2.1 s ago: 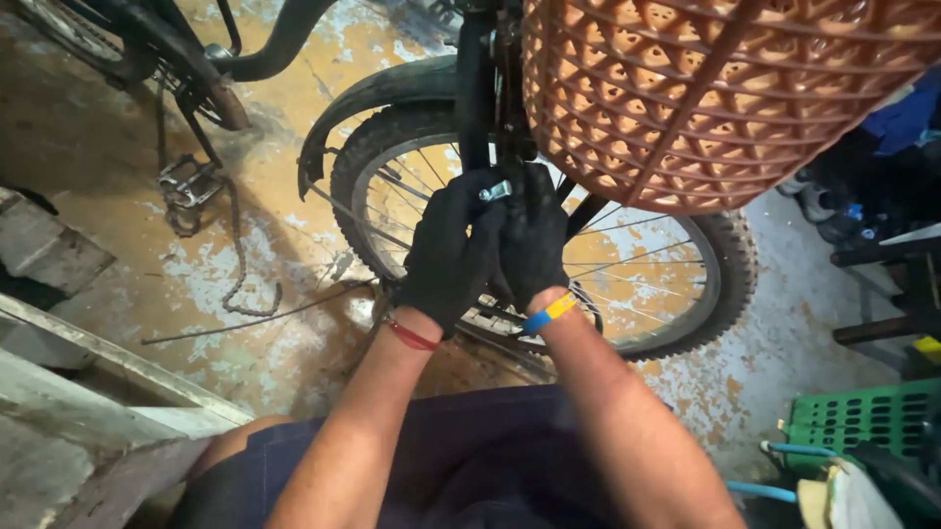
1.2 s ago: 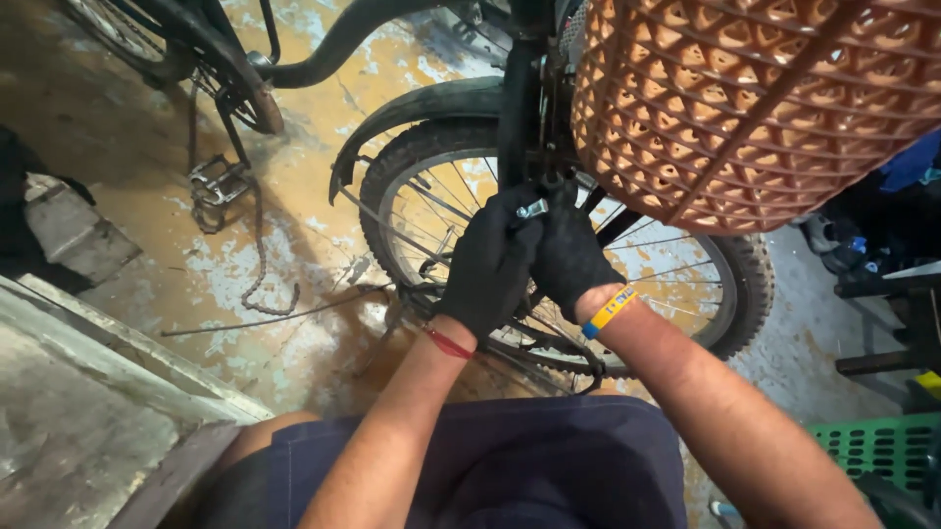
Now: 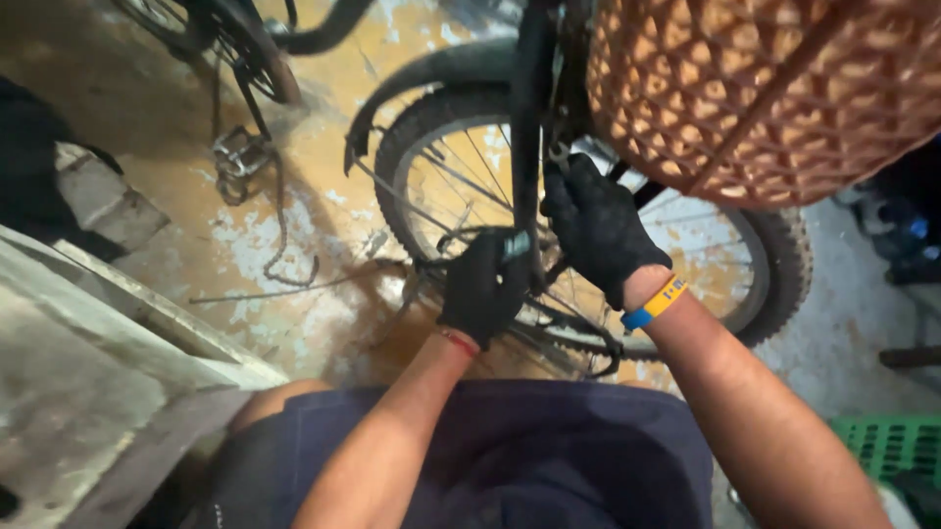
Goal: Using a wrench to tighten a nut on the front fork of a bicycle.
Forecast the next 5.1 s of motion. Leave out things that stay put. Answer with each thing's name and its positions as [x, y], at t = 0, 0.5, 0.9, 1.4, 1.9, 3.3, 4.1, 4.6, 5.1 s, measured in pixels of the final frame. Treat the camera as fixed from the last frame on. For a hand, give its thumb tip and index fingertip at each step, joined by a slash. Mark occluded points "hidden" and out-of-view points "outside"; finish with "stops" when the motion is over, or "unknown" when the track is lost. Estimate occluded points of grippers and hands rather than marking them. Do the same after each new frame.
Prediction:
silver open-end wrench: [562, 162] [540, 295] [486, 353] [481, 330] [544, 195] [550, 159] [553, 163] [551, 163] hidden
small silver brake pad: [516, 245] [467, 378] [448, 362] hidden hidden hidden hidden hidden hidden
left hand: [523, 241]/[519, 234] [467, 373]/[462, 380] [443, 363]/[441, 368] [468, 314]/[471, 318] [562, 206]/[568, 201] [546, 164]/[554, 186] [545, 177]/[559, 191] [546, 174]/[557, 169] [540, 172]/[550, 165]
right hand: [541, 192]/[545, 171] [533, 281]/[520, 292] [480, 359]/[481, 376] [473, 340]/[471, 344] [537, 264]/[536, 246] [529, 169]/[559, 121] [548, 159]/[575, 111] [540, 149]/[564, 104] [549, 155]/[573, 111]

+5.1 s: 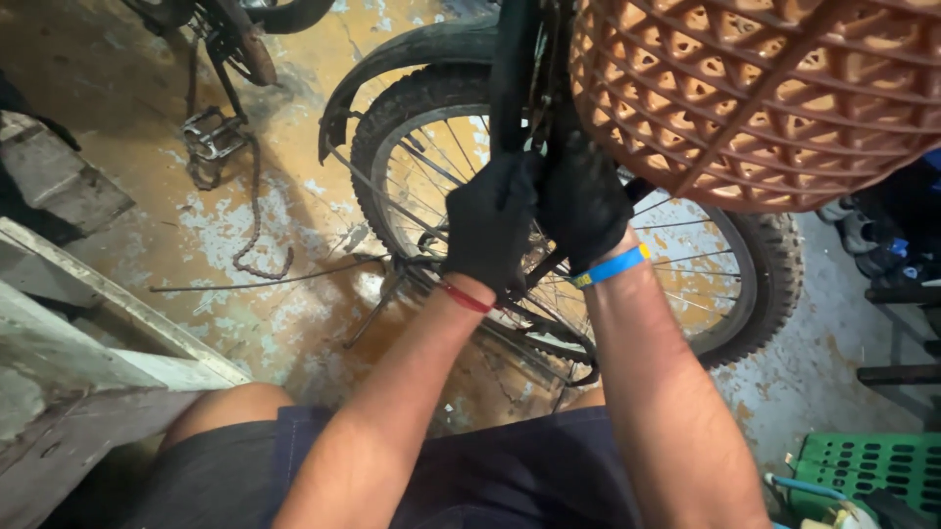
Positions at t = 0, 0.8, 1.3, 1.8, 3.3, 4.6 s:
silver open-end wrench: hidden hidden [520, 167] [520, 168] [533, 158] [527, 144]
left hand: [524, 168]/[535, 161] [533, 162]/[523, 159] [521, 185]/[519, 190] [518, 184]/[516, 200] [530, 170]/[531, 227] [511, 155]/[480, 165]
right hand: [538, 152]/[565, 105] [533, 154]/[557, 108] [536, 147]/[556, 103] [535, 153]/[555, 110] [546, 164]/[560, 125] [530, 143]/[545, 118]

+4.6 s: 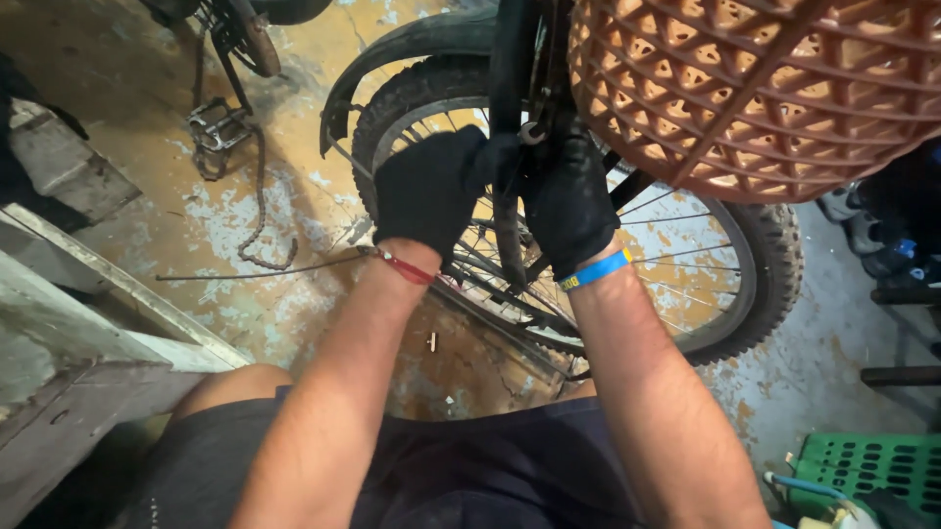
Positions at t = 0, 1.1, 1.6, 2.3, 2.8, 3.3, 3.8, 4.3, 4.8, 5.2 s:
silver open-end wrench: [523, 137] [525, 167] [525, 137] [521, 131] [518, 155] [518, 143] [516, 122] [505, 143] [542, 156] [561, 156]
left hand: [507, 148]/[478, 158] [497, 187]/[497, 217] [511, 120]/[493, 105] [500, 100]/[480, 110] [499, 171]/[484, 212] [496, 135]/[454, 164] [498, 75]/[508, 48] [530, 165]/[510, 184] [540, 146]/[532, 117] [530, 135]/[517, 149]
right hand: [527, 136]/[543, 112] [520, 165]/[526, 147] [546, 123]/[530, 105] [547, 106]/[530, 106] [537, 126]/[520, 125] [517, 141]/[505, 141] [509, 151]/[504, 150] [517, 163]/[517, 161] [523, 171]/[527, 169] [517, 172]/[521, 168]

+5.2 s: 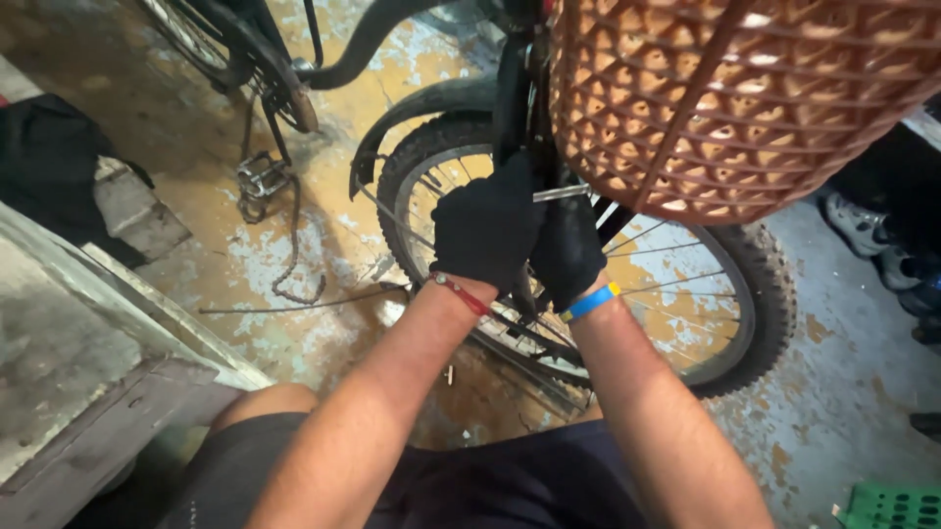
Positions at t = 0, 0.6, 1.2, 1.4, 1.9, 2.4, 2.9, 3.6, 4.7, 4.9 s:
left hand: [527, 176]/[518, 189] [540, 172]/[520, 190] [546, 197]/[524, 175] [543, 206]/[522, 181] [535, 203]/[514, 179] [546, 207]/[520, 160] [545, 205]/[517, 186] [546, 201]/[523, 179] [534, 210]/[515, 184] [533, 208]/[514, 191]
right hand: [522, 210]/[526, 206] [518, 210]/[522, 202] [521, 210]/[525, 198] [519, 210]/[524, 197] [511, 199]/[516, 189] [511, 205]/[518, 190] [509, 208]/[514, 186] [509, 202]/[513, 188] [521, 251]/[530, 235] [523, 274]/[532, 258]

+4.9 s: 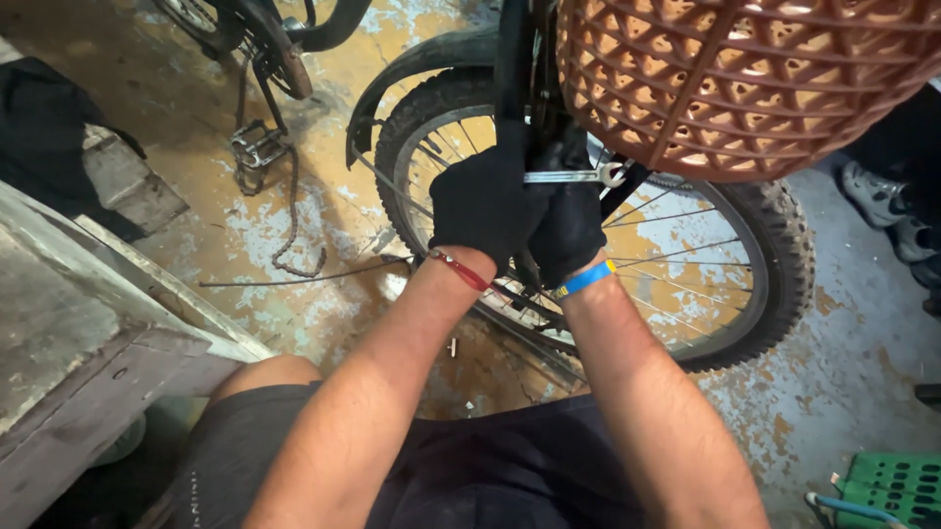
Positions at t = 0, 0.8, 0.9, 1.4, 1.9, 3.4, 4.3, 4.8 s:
silver open-end wrench: [562, 176] [533, 238] [512, 236] [518, 290] [521, 296] [498, 314] [459, 293] [489, 273]
small silver brake pad: [453, 347] [453, 347] [453, 347] [453, 347] [453, 347] [453, 347] [506, 310] [511, 297]
left hand: [548, 176]/[527, 158] [529, 220]/[513, 213] [517, 212]/[503, 208] [529, 276]/[534, 245] [532, 268]/[534, 248] [512, 314]/[508, 282] [456, 306]/[448, 306] [502, 272]/[491, 302]
right hand: [535, 246]/[544, 230] [522, 186]/[536, 166] [519, 191]/[534, 185] [544, 254]/[537, 239] [544, 263]/[539, 247] [477, 308]/[489, 292] [511, 307]/[512, 291] [516, 337]/[508, 314]

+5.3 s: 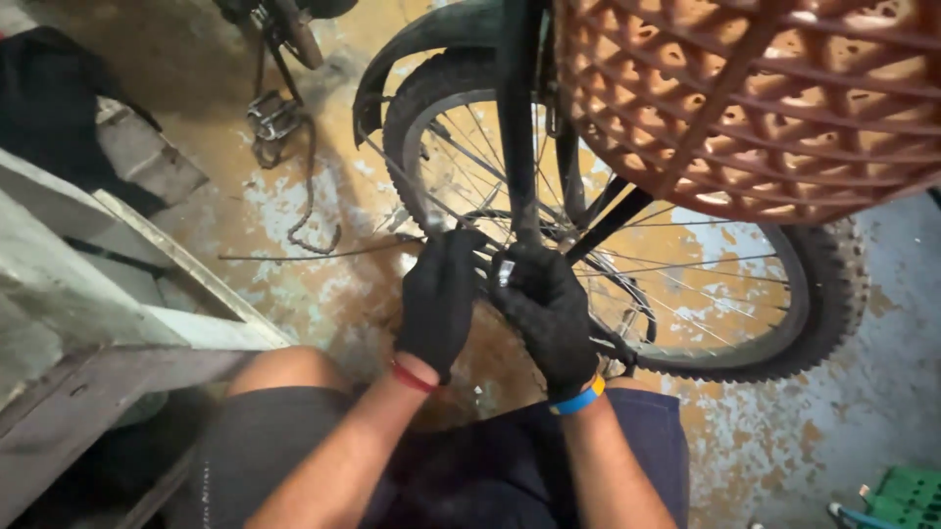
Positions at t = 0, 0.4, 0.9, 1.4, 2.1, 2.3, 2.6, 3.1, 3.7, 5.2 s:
silver open-end wrench: [479, 254] [469, 273] [463, 267] [476, 267] [480, 269] [479, 269] [484, 274] [486, 280] [484, 273] [483, 268]
left hand: [464, 233]/[478, 233] [501, 280]/[492, 262] [492, 278]/[487, 259] [495, 279]/[490, 252] [504, 282]/[495, 249] [500, 282]/[494, 256] [500, 287]/[496, 255] [506, 290]/[505, 253] [503, 284]/[501, 256] [500, 275]/[497, 255]

